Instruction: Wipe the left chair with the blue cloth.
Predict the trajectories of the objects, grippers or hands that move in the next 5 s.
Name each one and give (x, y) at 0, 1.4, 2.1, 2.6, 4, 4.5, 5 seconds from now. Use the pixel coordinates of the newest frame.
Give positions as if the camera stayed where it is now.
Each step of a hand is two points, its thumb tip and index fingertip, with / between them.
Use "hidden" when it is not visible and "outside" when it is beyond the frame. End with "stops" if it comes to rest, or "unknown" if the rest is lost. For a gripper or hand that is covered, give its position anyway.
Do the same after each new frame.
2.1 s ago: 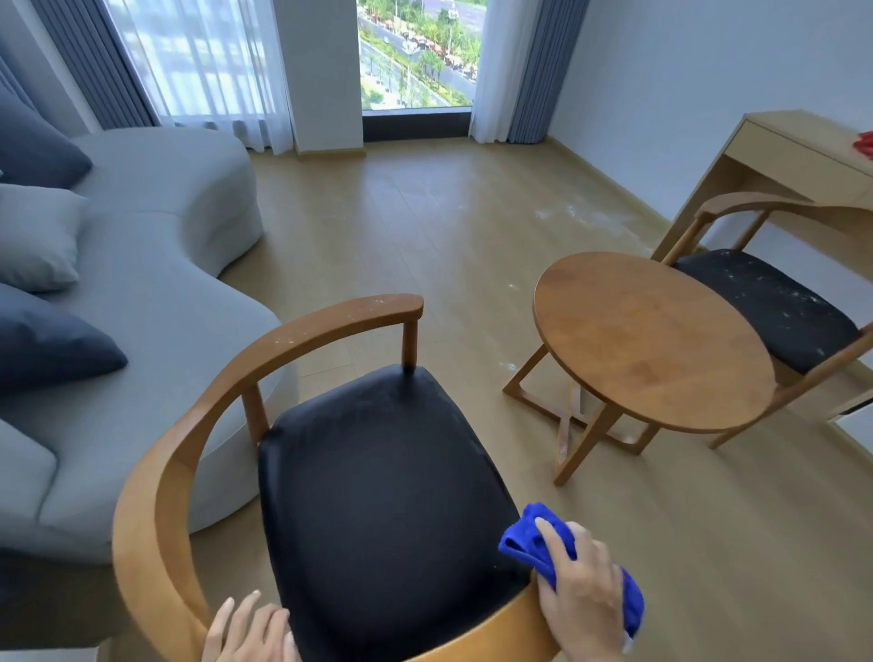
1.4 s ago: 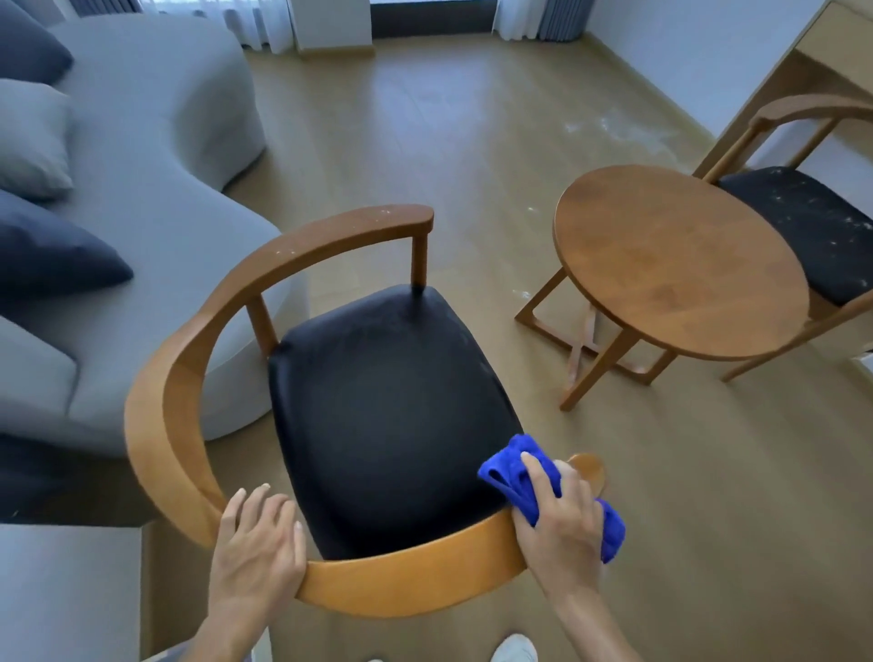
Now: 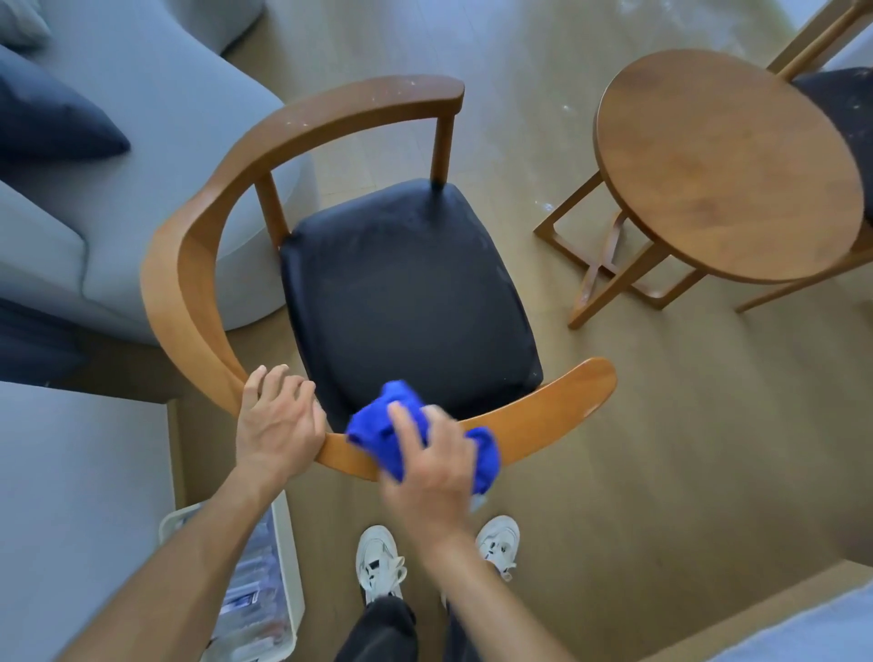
blue cloth: (413, 437) (409, 436) (412, 442) (379, 438) (197, 257) (240, 349) (274, 388)
left hand: (307, 404)/(291, 413) (310, 407)/(293, 418) (309, 407)/(297, 413) (438, 454)/(372, 421) (222, 266)/(222, 242) (262, 368)/(268, 350) (309, 397)/(305, 379)
right hand: (392, 456)/(394, 412) (393, 450)/(389, 409) (388, 460)/(395, 413) (494, 390)/(481, 380) (450, 406)/(450, 429) (452, 424)/(450, 435) (445, 406)/(448, 434)

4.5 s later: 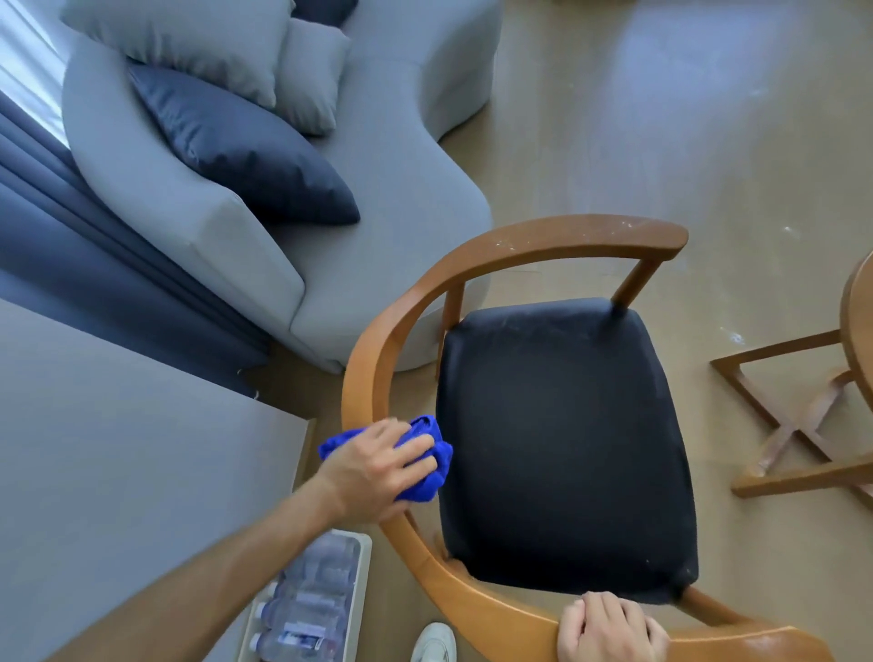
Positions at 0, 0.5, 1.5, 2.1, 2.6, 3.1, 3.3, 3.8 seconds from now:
blue cloth: (398, 457) (415, 505) (382, 446) (405, 375) (456, 254) (438, 260) (493, 224) (474, 231)
left hand: (412, 485)/(420, 465) (442, 528)/(443, 504) (415, 467)/(414, 448) (422, 381)/(421, 364) (412, 247)/(408, 222) (417, 311)/(398, 298) stops
right hand: (579, 621)/(575, 637) (581, 604)/(573, 633) (607, 598)/(621, 611) (525, 460)/(518, 451) (451, 248)/(466, 234) (426, 288)/(430, 263) (504, 247)/(499, 224) (466, 251)/(474, 224)

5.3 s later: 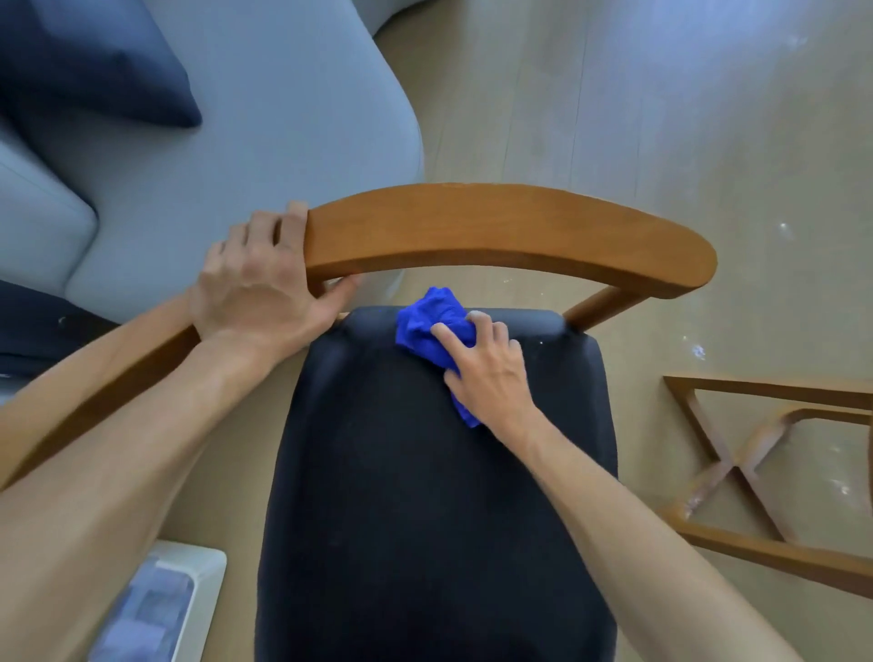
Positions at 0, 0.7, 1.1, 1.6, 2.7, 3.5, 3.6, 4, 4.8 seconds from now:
blue cloth: (439, 338) (505, 334) (322, 574) (403, 314) (542, 533) (602, 367) (571, 384) outside outside
left hand: (354, 271)/(289, 212) (353, 270)/(287, 219) (355, 266)/(291, 213) (355, 270)/(291, 222) (343, 297)/(344, 214) (445, 327)/(473, 229) (440, 330)/(471, 229) (391, 393)/(422, 304) (381, 624)/(382, 512)
right hand: (461, 374)/(449, 334) (467, 347)/(508, 311) (343, 611)/(304, 587) (407, 349)/(403, 297) (581, 543)/(544, 525) (625, 398)/(618, 357) (590, 420)/(578, 381) outside outside

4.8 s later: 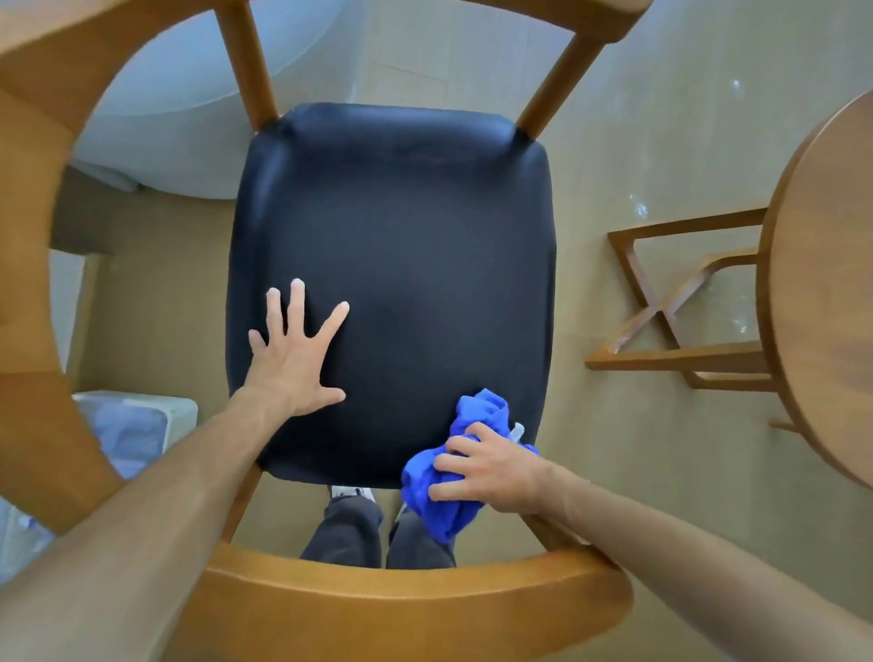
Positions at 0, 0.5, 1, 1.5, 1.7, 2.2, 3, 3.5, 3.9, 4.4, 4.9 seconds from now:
blue cloth: (458, 464) (595, 426) (552, 412) (337, 463) (402, 345) (414, 326) hidden hidden hidden hidden hidden
left hand: (345, 390)/(340, 299) (344, 392)/(341, 300) (332, 378)/(335, 300) (268, 318)/(313, 296) (269, 326)/(312, 294) (373, 301)/(376, 296) unknown
right hand: (488, 475)/(441, 483) (621, 452)/(580, 418) (579, 428)/(542, 395) (363, 480)/(322, 482) (431, 373)/(408, 335) (418, 338)/(435, 308) unknown

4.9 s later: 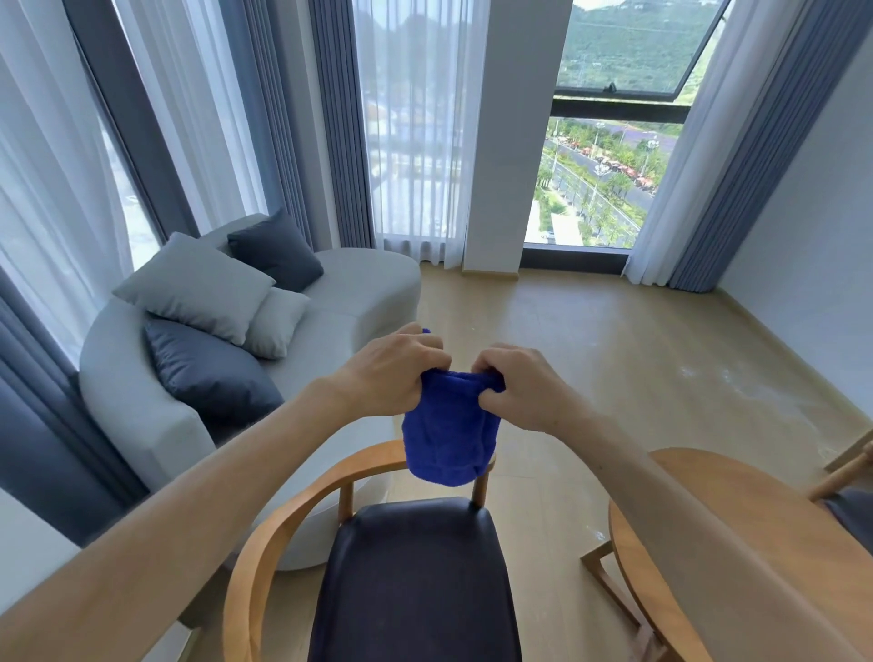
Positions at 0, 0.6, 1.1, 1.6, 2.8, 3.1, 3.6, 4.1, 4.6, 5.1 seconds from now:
blue cloth: (450, 423) (438, 437) (441, 409) (420, 552) outside (437, 532) outside outside (479, 550) (447, 543)
left hand: (422, 366)/(437, 381) (443, 381)/(452, 331) (437, 361)/(435, 331) (393, 510)/(403, 482) (352, 621)/(351, 567) stops
right hand: (486, 390)/(475, 388) (472, 381)/(462, 373) (424, 435)/(441, 370) (418, 557)/(419, 511) outside (438, 539)/(427, 517) outside outside (473, 566)/(479, 534) (446, 553)/(451, 523)

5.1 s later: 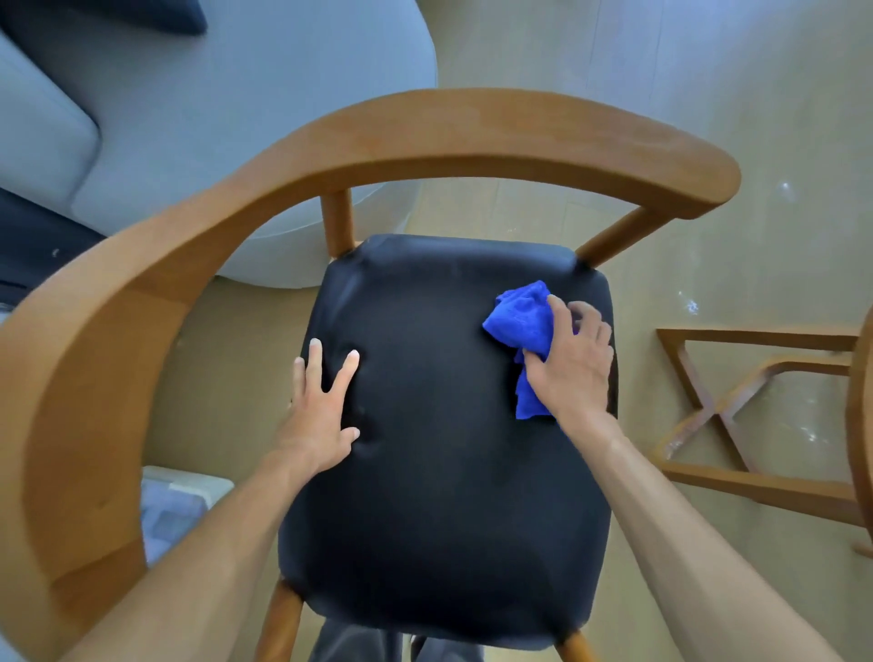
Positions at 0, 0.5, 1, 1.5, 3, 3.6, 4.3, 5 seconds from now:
blue cloth: (532, 334) (502, 299) (538, 269) (492, 300) (303, 342) (410, 343) (375, 281) (578, 442)
left hand: (350, 423)/(350, 346) (355, 421)/(352, 345) (356, 419)/(349, 345) (359, 417)/(344, 342) (357, 435)/(348, 375) (303, 367)/(316, 349) (242, 386)/(286, 396) (387, 478)/(372, 398)
right hand: (528, 351)/(547, 302) (494, 306)/(524, 278) (542, 288)/(545, 246) (475, 327)/(498, 286) (327, 370)/(301, 332) (421, 374)/(420, 334) (394, 311)/(380, 276) (609, 467)/(595, 424)

